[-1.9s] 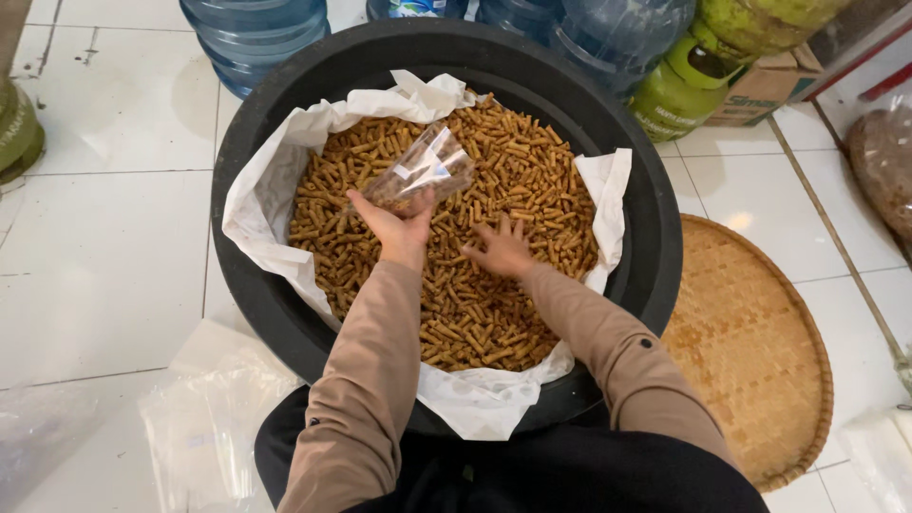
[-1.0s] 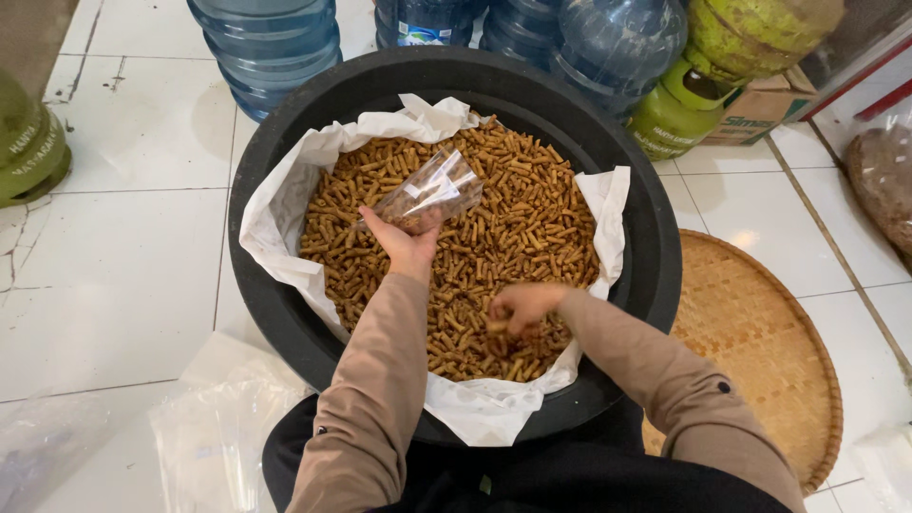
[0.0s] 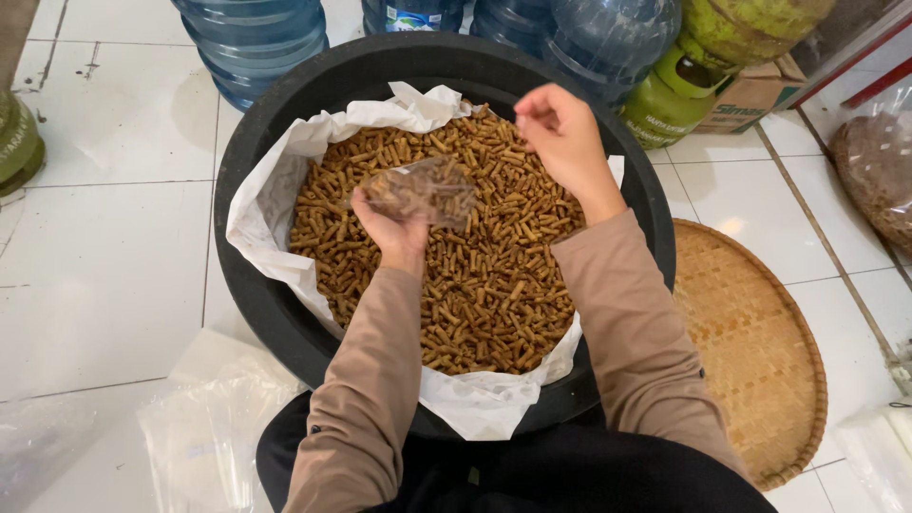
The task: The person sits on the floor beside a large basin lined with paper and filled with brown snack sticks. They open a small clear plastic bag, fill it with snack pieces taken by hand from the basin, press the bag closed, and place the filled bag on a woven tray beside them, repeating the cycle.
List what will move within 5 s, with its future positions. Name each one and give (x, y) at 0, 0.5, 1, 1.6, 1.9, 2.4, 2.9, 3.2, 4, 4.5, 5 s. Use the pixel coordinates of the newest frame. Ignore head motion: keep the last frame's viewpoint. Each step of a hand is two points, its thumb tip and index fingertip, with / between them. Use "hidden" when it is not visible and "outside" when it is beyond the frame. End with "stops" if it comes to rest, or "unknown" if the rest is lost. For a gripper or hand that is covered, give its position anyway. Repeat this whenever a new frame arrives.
small clear plastic bag: (416, 194) (432, 193) (426, 194) (426, 187) (454, 199) (703, 321) (672, 442) stops
small clear plastic bag: hidden hidden hidden hidden hidden hidden hidden hidden (168, 451) (105, 445) (419, 116)
left hand: (356, 194)/(379, 170) (387, 170)/(403, 172) (374, 194)/(393, 190) (383, 195)/(398, 183) (427, 192)/(434, 186) (454, 315)/(452, 273) (228, 410)/(130, 410) (222, 417)/(114, 439) (219, 472)/(159, 496) (132, 444)/(87, 458) (429, 158)/(403, 153)
right hand: (512, 136)/(511, 128) (451, 338)/(442, 302) (500, 265)/(496, 258) (492, 146)/(490, 140) (498, 217)/(496, 204) (706, 373)/(738, 332) (680, 473)/(697, 459) (712, 409)/(731, 387) (460, 244)/(453, 227) (474, 236)/(471, 218) (465, 227)/(461, 192)

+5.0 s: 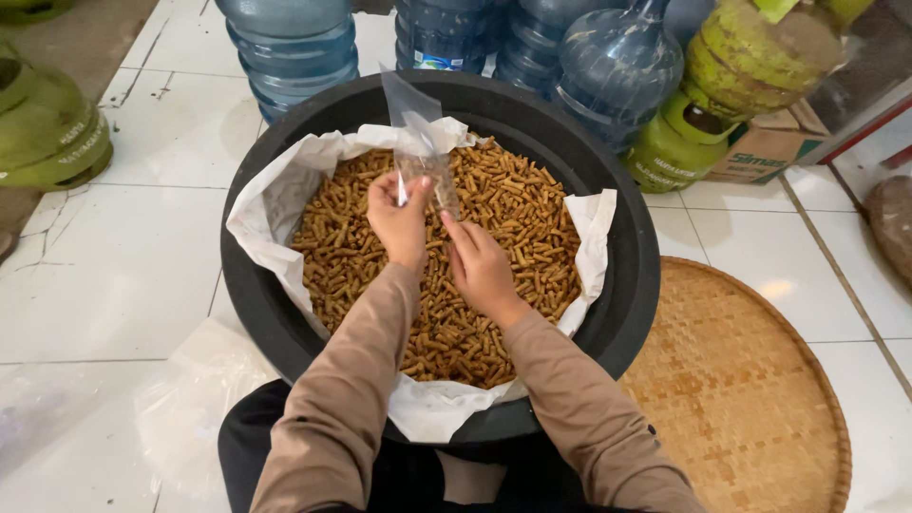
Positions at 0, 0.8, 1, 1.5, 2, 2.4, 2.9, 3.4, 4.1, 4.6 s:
small clear plastic bag: (418, 140) (422, 162) (421, 167) (436, 173) (527, 191) (480, 248) (408, 214) (427, 210) stops
handful of brown snack sticks: hidden hidden hidden hidden hidden hidden hidden (492, 378) (515, 230) (455, 168)
left hand: (426, 179)/(404, 173) (450, 206)/(417, 185) (452, 207)/(417, 186) (454, 224)/(431, 167) (517, 257)/(493, 201) (488, 221)/(465, 201) (352, 191)/(370, 193) (362, 206)/(387, 208) (364, 211)/(392, 209) (371, 215)/(402, 208)
right hand: (453, 244)/(449, 210) (467, 244)/(464, 227) (469, 244)/(464, 221) (473, 241)/(474, 205) (519, 207)/(529, 175) (475, 203)/(460, 195) (488, 317)/(506, 302) (493, 402)/(475, 359) (505, 230)/(505, 220) (438, 166)/(440, 153)

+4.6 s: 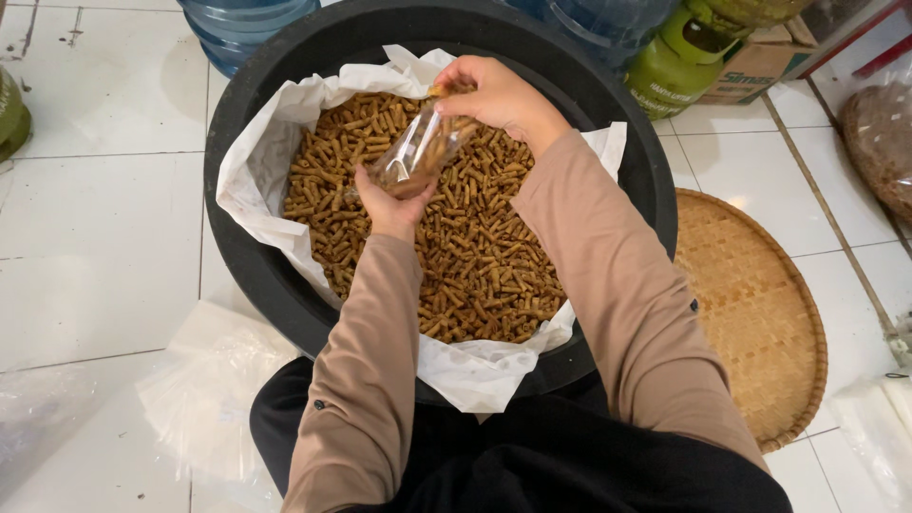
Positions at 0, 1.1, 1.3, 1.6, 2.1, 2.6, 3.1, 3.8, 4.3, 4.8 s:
small clear plastic bag: (420, 150) (399, 139) (402, 142) (426, 148) (434, 151) (425, 144) (426, 158) (482, 173) (771, 339) (715, 427)
handful of brown snack sticks: hidden (478, 313) (506, 299) (526, 107) (473, 117) hidden hidden hidden hidden hidden
left hand: (357, 168)/(387, 157) (328, 166)/(360, 142) (334, 171)/(360, 153) (358, 170)/(385, 156) (363, 174)/(389, 159) (345, 184)/(386, 146) (374, 158)/(401, 140) (453, 158)/(475, 152) (486, 183)/(484, 160) unknown
right hand: (436, 107)/(435, 90) (491, 339)/(454, 312) (501, 305)/(481, 291) (508, 128)/(510, 108) (485, 76)/(469, 94) (471, 101)/(459, 100) (487, 211)/(463, 185) (508, 219)/(491, 170) (763, 384)/(781, 338) (720, 462)/(721, 423)

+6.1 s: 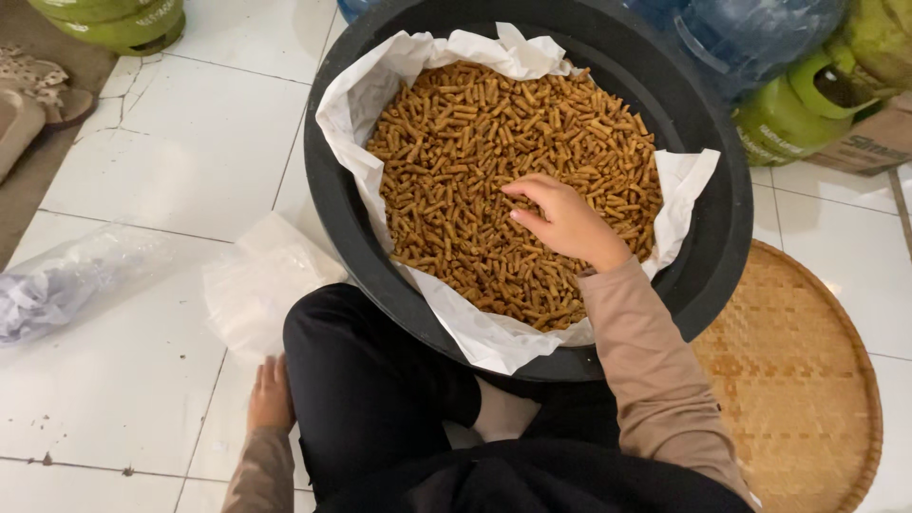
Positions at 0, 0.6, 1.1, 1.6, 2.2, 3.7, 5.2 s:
small clear plastic bag: hidden (251, 330) (556, 158) (535, 123) (535, 98) (558, 166) (503, 133)
left hand: (290, 386)/(284, 348) (250, 384)/(250, 377) (452, 98)/(449, 95) (474, 107)/(486, 123) (460, 112)/(468, 114) (581, 148)/(515, 102) (441, 118)/(470, 128)
right hand: (513, 216)/(507, 192) (529, 213)/(525, 193) (539, 197)/(540, 180) (567, 177)/(571, 169) (561, 171)/(562, 159) (568, 159)/(570, 118) (494, 326)/(470, 292)

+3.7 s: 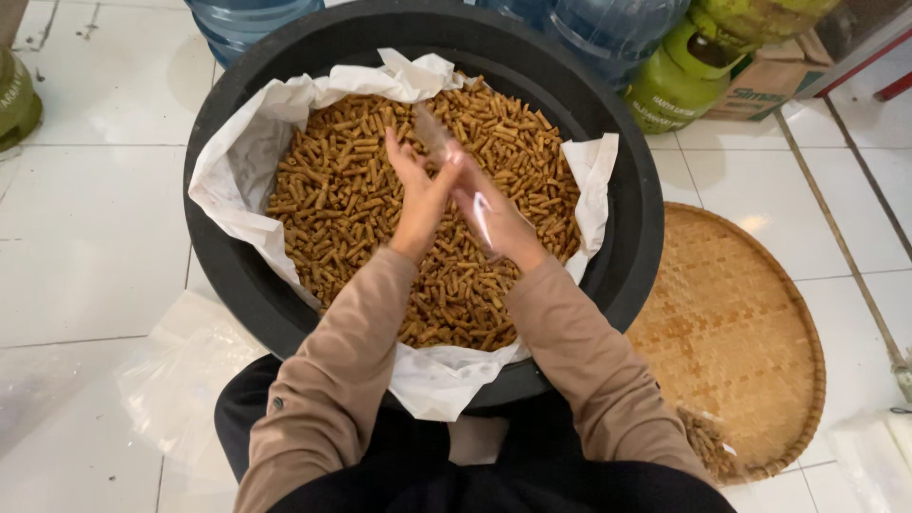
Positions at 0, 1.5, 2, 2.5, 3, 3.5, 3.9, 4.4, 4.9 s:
small clear plastic bag: (462, 182) (406, 155) (408, 150) (394, 147) (395, 141) (396, 143) (402, 142) (394, 160) (400, 142)
handful of brown snack sticks: hidden hidden hidden hidden hidden (482, 316) (495, 215) (434, 96) hidden
left hand: (478, 162)/(405, 125) (338, 154)/(375, 155) (338, 159)/(373, 154) (338, 165)/(376, 151) (314, 154)/(368, 134) (315, 161)/(364, 140) (319, 166)/(371, 152) (328, 179)/(375, 156) (323, 169)/(358, 143)
right hand: (466, 176)/(463, 131) (448, 350)/(417, 321) (494, 253)/(487, 239) (410, 100)/(398, 88) (453, 256)/(471, 225) (489, 339)/(465, 305) (491, 228)/(481, 212) (423, 103)/(423, 86) (456, 167)/(458, 156)

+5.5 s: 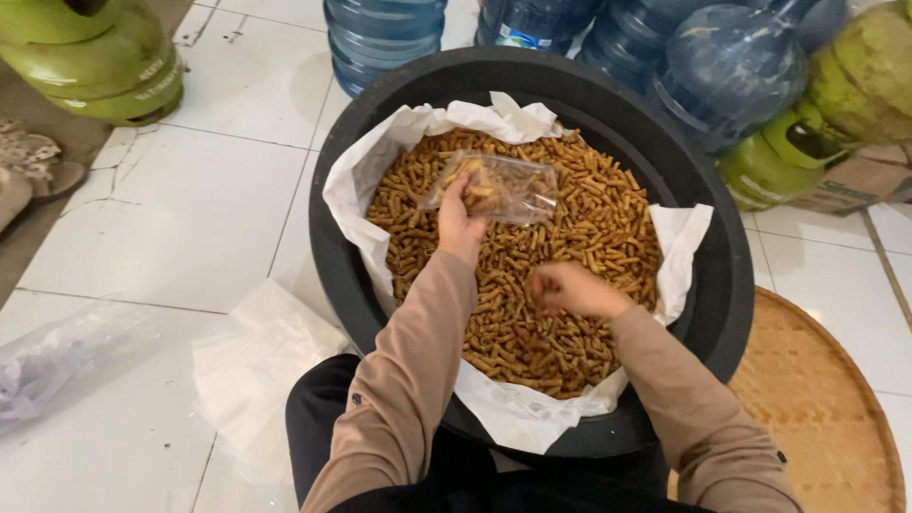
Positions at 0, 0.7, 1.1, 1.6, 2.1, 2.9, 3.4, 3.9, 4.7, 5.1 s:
small clear plastic bag: (492, 187) (529, 207) (861, 334) outside outside stops
small clear plastic bag: hidden hidden hidden hidden hidden (247, 354) (152, 262) (592, 162) (581, 245) (537, 254)
left hand: (460, 174)/(469, 166) (517, 195)/(528, 193) (571, 264)/(572, 251) (541, 224)/(539, 213) (460, 185)/(461, 166) (283, 383)/(234, 342) (164, 300)/(125, 292) (538, 175)/(533, 156) (564, 244)/(568, 229) (524, 200)/(515, 220)
right hand: (544, 299)/(541, 296) (547, 247)/(541, 197) (793, 378)/(841, 325) outside/(729, 506) outside (526, 304)/(522, 278) (539, 257)/(542, 232) (670, 210)/(675, 199) (671, 207)/(667, 211) (649, 206)/(668, 200)

